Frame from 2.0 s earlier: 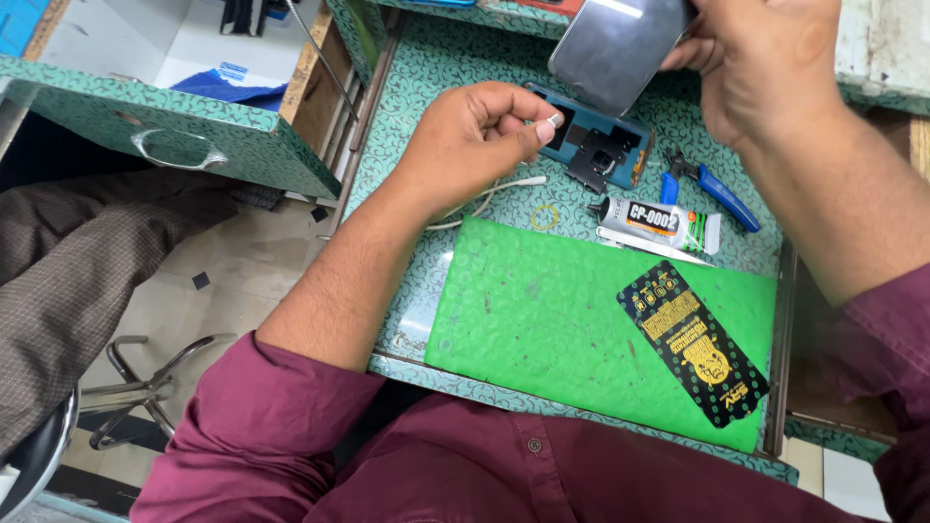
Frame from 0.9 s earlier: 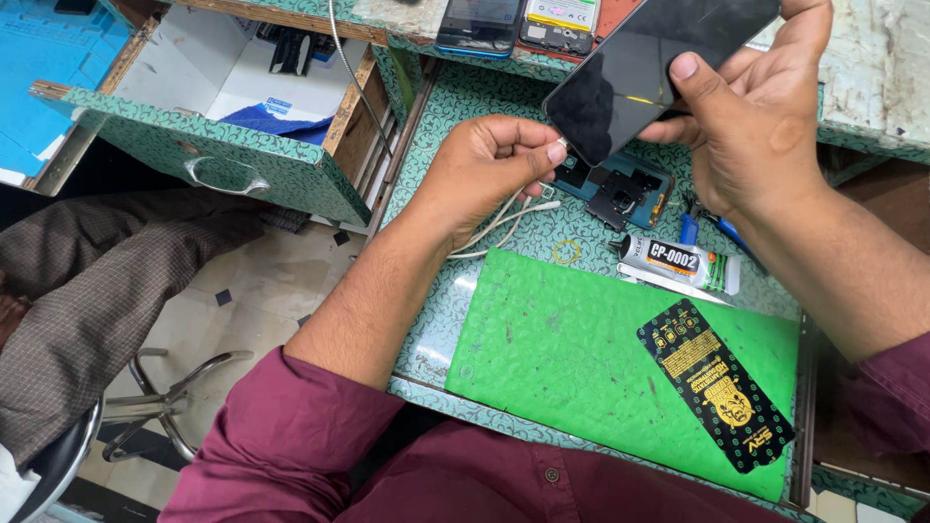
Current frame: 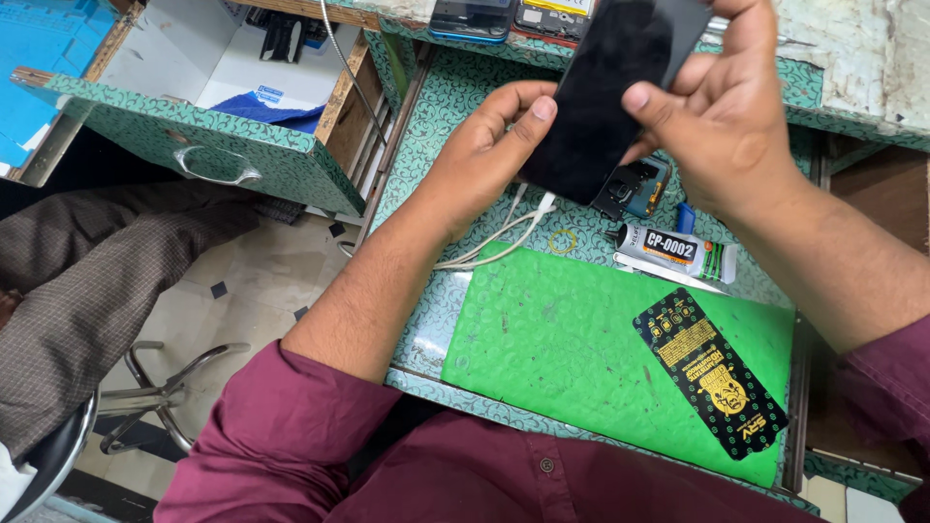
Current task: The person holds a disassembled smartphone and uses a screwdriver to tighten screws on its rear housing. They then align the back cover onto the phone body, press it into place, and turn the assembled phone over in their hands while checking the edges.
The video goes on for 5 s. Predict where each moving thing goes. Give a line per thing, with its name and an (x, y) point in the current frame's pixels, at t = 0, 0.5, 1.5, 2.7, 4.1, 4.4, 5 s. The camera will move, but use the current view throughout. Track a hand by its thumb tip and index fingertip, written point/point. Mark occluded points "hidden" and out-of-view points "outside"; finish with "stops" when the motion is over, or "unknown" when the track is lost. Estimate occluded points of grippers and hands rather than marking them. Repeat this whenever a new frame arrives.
black smartphone with exposed back: (613, 94) (583, 131) (579, 134) (576, 140) (587, 152) stops
white charging cable: (509, 247) (482, 289) stops
left hand: (544, 106)/(562, 101) (516, 82)/(606, 105) (517, 91)/(613, 131) (521, 93)/(612, 138) (539, 108)/(619, 148) stops
right hand: (637, 87)/outside (605, 138)/(646, 37) (629, 100)/(650, 34) (662, 74)/(647, 78) (628, 117)/(620, 117) stops

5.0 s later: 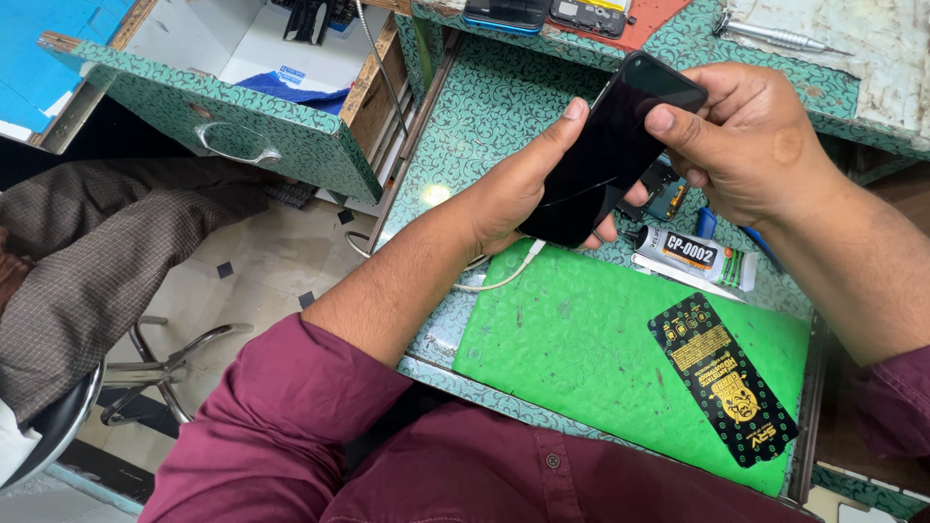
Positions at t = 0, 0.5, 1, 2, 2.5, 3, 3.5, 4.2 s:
left hand: (569, 99)/(644, 151) (569, 97)/(643, 149) (569, 95)/(647, 152) (559, 89)/(617, 82) (560, 88)/(619, 79) (559, 89)/(632, 147) (557, 91)/(630, 150) (559, 88)/(639, 143)
right hand: (656, 118)/(646, 114) (652, 116)/(645, 116) (645, 122)/(636, 117) (674, 87)/(662, 87) (670, 98)/(667, 102) (666, 97)/(664, 96) (665, 99)/(665, 105) (666, 99)/(662, 106)

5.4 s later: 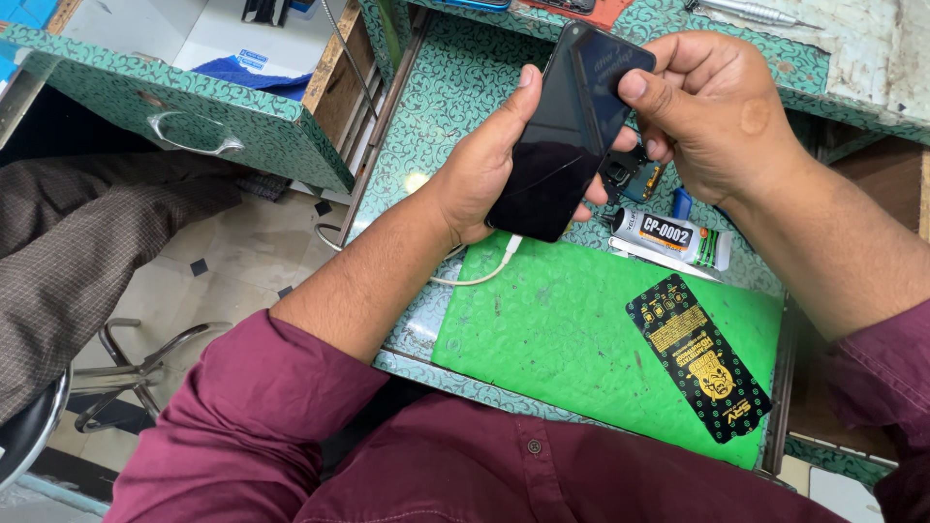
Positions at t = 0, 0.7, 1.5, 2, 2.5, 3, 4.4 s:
black smartphone with exposed back: (571, 131) (571, 131) (560, 137) (563, 136) (565, 135) (562, 140) (591, 99)
white charging cable: (477, 280) (477, 280) (477, 280) (477, 280) (477, 280) (477, 280) (338, 253)
left hand: (522, 63)/(618, 119) (520, 59)/(621, 105) (516, 56)/(615, 99) (507, 53)/(612, 113) (508, 53)/(613, 113) (502, 53)/(614, 113) (615, 165)/(571, 58)
right hand: (630, 80)/(631, 83) (632, 71)/(630, 87) (629, 72)/(619, 88) (630, 71)/(626, 90) (637, 75)/(633, 83) (634, 77)/(627, 93) (658, 122)/(629, 42)

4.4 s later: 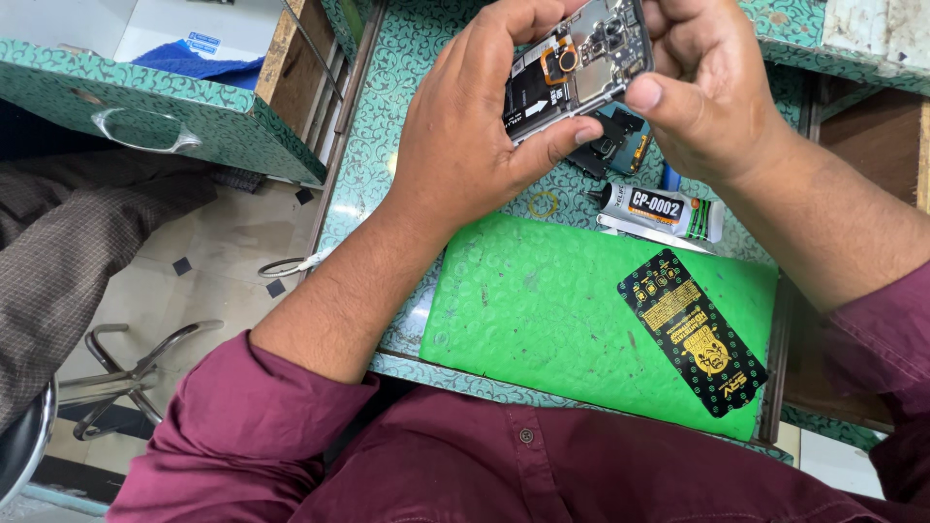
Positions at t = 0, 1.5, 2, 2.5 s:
black smartphone with exposed back: (573, 70) (564, 70) (539, 78) (563, 71)
white charging cable: (308, 261) (325, 248) (341, 233) (323, 248)
left hand: (602, 141)/(548, 24) (586, 127)/(553, 46) (582, 99)/(556, 50) (582, 101)/(567, 54)
right hand: (646, 92)/(610, 2) (621, 89)/outside (488, 33)/outside (592, 75)/outside

